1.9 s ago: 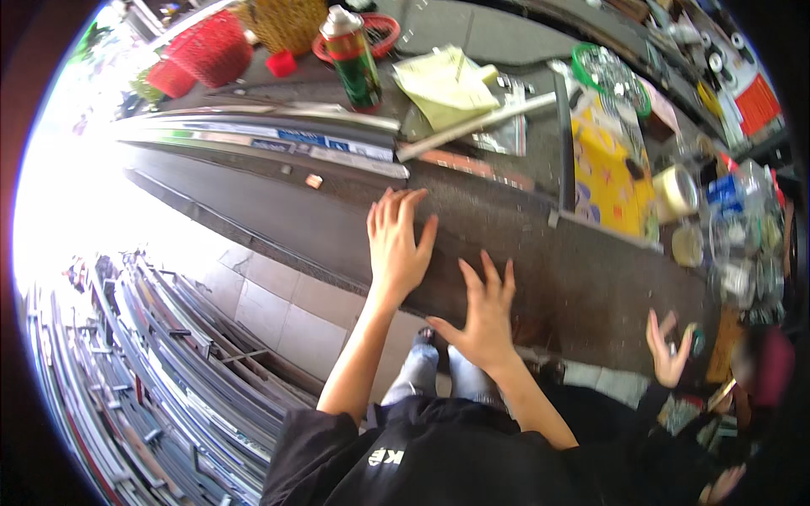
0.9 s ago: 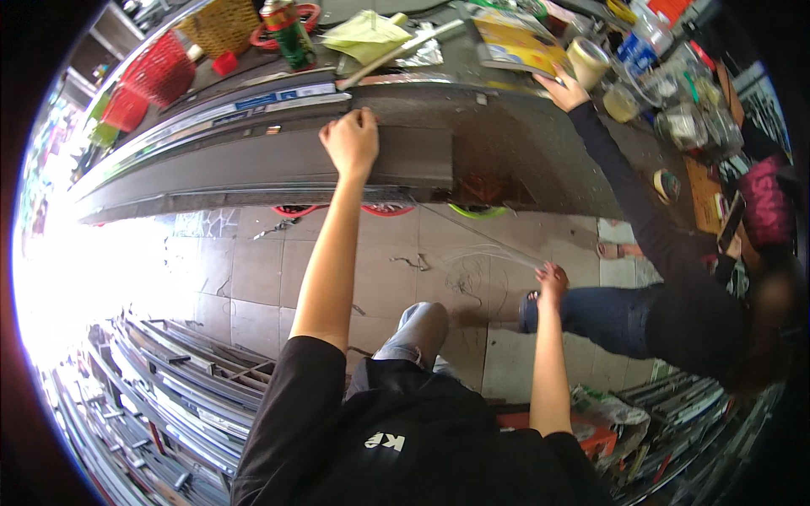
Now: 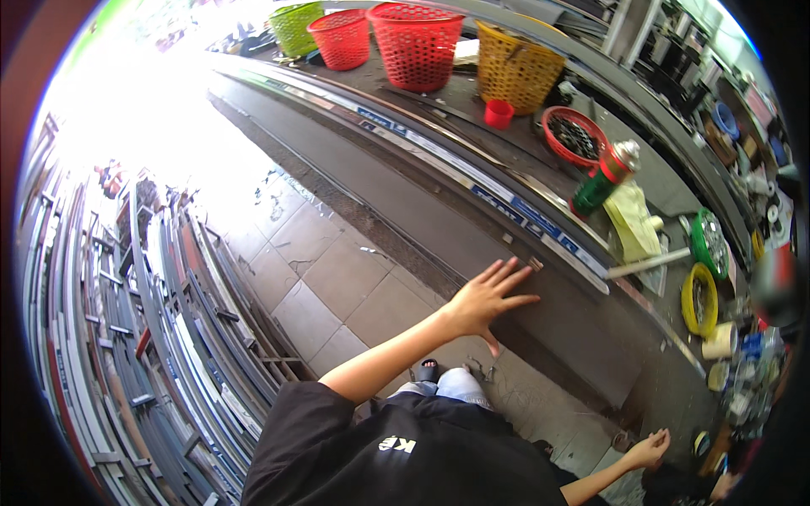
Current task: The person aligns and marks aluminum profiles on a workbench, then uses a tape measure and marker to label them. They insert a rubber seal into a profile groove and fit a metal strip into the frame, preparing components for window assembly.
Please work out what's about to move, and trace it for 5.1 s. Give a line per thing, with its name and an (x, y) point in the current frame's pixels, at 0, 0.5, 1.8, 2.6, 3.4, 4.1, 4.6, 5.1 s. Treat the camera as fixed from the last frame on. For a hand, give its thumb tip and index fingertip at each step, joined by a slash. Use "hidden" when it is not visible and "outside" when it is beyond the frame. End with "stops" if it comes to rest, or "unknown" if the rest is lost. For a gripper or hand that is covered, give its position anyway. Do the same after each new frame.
long dark gray flat panel: (405, 215) (405, 215) (348, 151) (364, 146) (377, 199) (399, 208) (391, 211) (378, 200)
left hand: (490, 357)/(539, 296) (520, 331)/(541, 288) (432, 207)/(432, 194) (453, 215)/(451, 195) (412, 226)/(415, 204) (392, 196)/(401, 171) (386, 188)/(394, 172) (387, 189)/(351, 144)
right hand: (663, 432)/(665, 431) (559, 220)/(560, 211) (444, 242)/(472, 207) (495, 205)/(501, 210) (460, 255)/(475, 244) (444, 263)/(472, 251) stops

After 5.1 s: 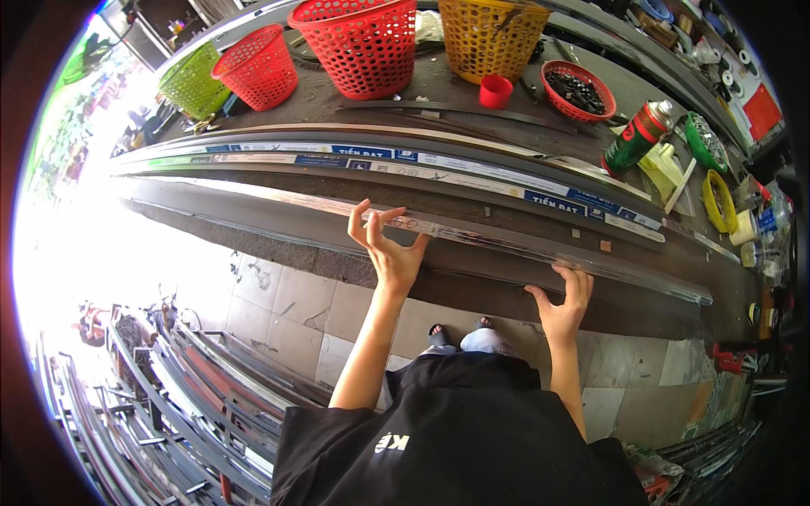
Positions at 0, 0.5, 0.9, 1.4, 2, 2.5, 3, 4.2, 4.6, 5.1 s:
long dark gray flat panel: (411, 247) (390, 239) (380, 224) (218, 193) stops
aluminum profile with blue-white label tape: (386, 171) (386, 171) (386, 171) (386, 171) (268, 162) (252, 180) (258, 172) (336, 182) (277, 167) (272, 170)
left hand: (419, 231)/(369, 207) (427, 235)/(433, 223) (445, 223)/(438, 206) (443, 225)/(435, 203) (215, 164)/(227, 166) (209, 180)/(214, 177) (217, 169)/(220, 176) (188, 174)/(197, 170) (195, 179)/(205, 167) (205, 169)/(214, 165)
right hand: (527, 286)/(555, 267) (529, 285)/(555, 268) (552, 274)/(563, 260) (517, 187)/(526, 157) (544, 182)/(567, 184) (529, 216)/(553, 241) (536, 220)/(543, 229) (538, 240)/(550, 215) (553, 199)/(575, 208) (586, 183)/(593, 186)

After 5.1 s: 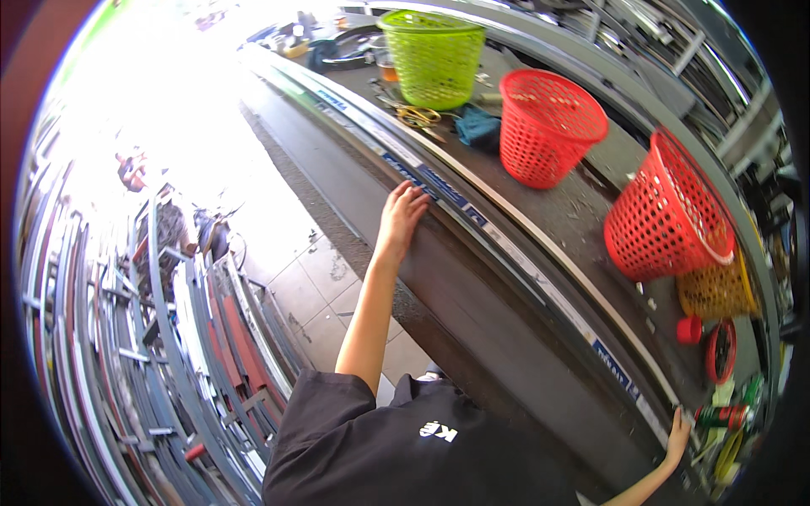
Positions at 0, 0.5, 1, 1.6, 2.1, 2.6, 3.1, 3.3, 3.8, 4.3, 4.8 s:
aluminum profile with blue-white label tape: (481, 247) (462, 257) (437, 294) (436, 292) (448, 302) (442, 278) (441, 278) (439, 274) (441, 276) (438, 275) (454, 333)
aluminum profile with blue-white label tape: (494, 237) (494, 237) (494, 237) (494, 237) (494, 237) (494, 237) (487, 219) (484, 204) (490, 212) (486, 222) (502, 289)
left hand: (405, 187)/(410, 181) (404, 187)/(401, 193) (393, 236)/(388, 239) (404, 240)/(387, 267) (399, 239)/(387, 264) (407, 234)/(397, 256) (409, 236)/(399, 257) (409, 235)/(399, 257) (413, 237)/(402, 258) (412, 238)/(402, 262) (378, 243)/(377, 225)
right hand: (677, 411)/(677, 411) (674, 439)/(673, 445) (650, 467)/(648, 473) (568, 368)/(588, 332) (577, 351)/(596, 324) (626, 294)/(621, 305) (546, 320)/(571, 298) (562, 320)/(576, 279) (595, 313)/(562, 317) (582, 321)/(560, 326) (530, 300)/(548, 322)

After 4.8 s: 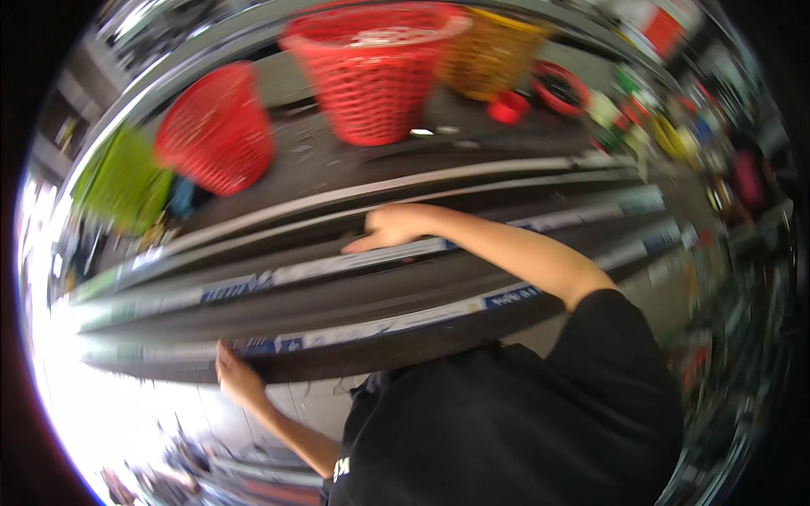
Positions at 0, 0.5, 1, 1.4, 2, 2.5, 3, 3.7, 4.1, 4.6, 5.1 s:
aluminum profile with blue-white label tape: (348, 333) (165, 351) stops
aluminum profile with blue-white label tape: (335, 266) (402, 251) (155, 293) stops
blue marker pen: hidden hidden hidden hidden hidden hidden hidden (61, 296) (61, 296) (57, 354) (129, 466)
blue marker cap: hidden hidden hidden hidden hidden hidden hidden hidden hidden (56, 359) (120, 452)
left hand: (229, 348)/(216, 338) (241, 273)/(253, 298) (335, 282)/(313, 263) (362, 281)/(348, 272) (271, 436)/(263, 435) (187, 486)/(183, 484) (127, 438)/(123, 436) (86, 416)/(83, 413) (74, 386)/(72, 383) (67, 361)/(64, 349) (121, 457)/(127, 451)
right hand: (349, 256)/(389, 246) (335, 260)/(364, 242) (367, 216)/(374, 200) (527, 300)/(513, 294) (340, 398)/(344, 403) (148, 390)/(154, 389) (71, 349)/(74, 345) (60, 295)/(62, 291) (71, 282)/(73, 281) (53, 352)/(57, 353) (120, 456)/(121, 456)

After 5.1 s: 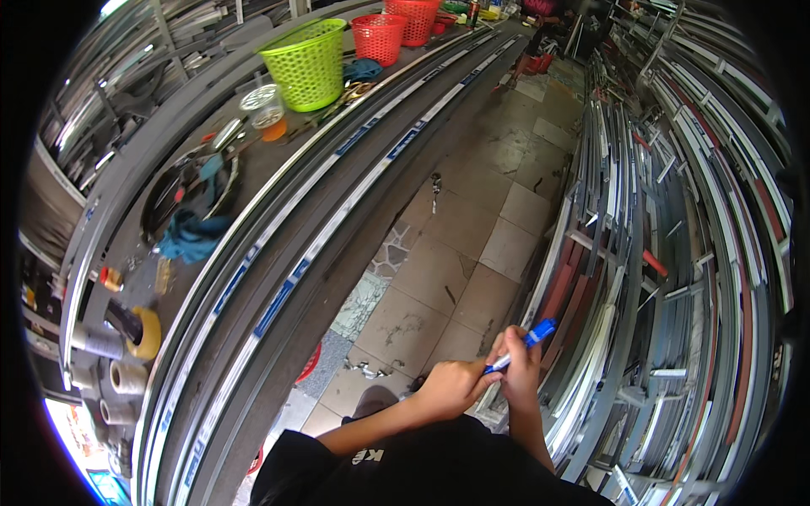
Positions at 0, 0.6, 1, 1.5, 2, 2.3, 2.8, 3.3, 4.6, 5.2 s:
blue marker pen: (521, 347) (546, 129) (474, 92) (458, 105) (459, 103) (458, 104) (459, 100) (462, 94) stops
blue marker cap: (489, 369) (487, 140) (401, 112) (398, 121) (400, 118) (400, 116) (400, 115) (400, 116) hidden hidden
left hand: (498, 378)/(484, 371) (482, 126)/(474, 153) (403, 105)/(406, 118) (399, 111)/(404, 127) stops
right hand: (509, 327)/(504, 347) (546, 114)/(542, 122) (456, 93)/(463, 93) (435, 110)/(447, 108) (436, 107)/(449, 105) (436, 107)/(450, 106) (438, 104)/(451, 103) (440, 96)/(453, 98) (445, 92)/(458, 94) (446, 91)/(458, 94)

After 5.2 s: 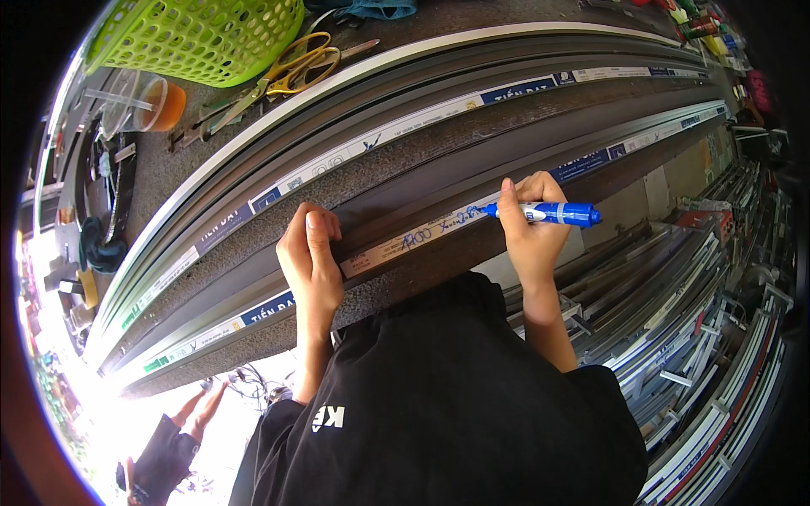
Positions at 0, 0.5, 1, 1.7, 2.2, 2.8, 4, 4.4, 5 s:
blue marker pen: (540, 213) (546, 206) (513, 80) (448, 101) (554, 152) (380, 122) (426, 117) (430, 113) (436, 110)
blue marker cap: hidden hidden (285, 195) (297, 199) (285, 183) (307, 170) (340, 163) (338, 165) hidden
left hand: (312, 208)/(331, 227) (315, 209)/(332, 227) (318, 198)/(295, 175) (325, 201)/(304, 186) (309, 190)/(290, 172) (325, 181)/(318, 154) (342, 175)/(335, 152) (341, 176)/(334, 153) unknown
right hand: (498, 181)/(516, 207) (502, 174)/(521, 203) (457, 78)/(482, 85) (387, 103)/(423, 115) (513, 113)/(524, 141) (335, 134)/(356, 132) (371, 117)/(406, 129) (375, 113)/(413, 128) (386, 104)/(422, 124)

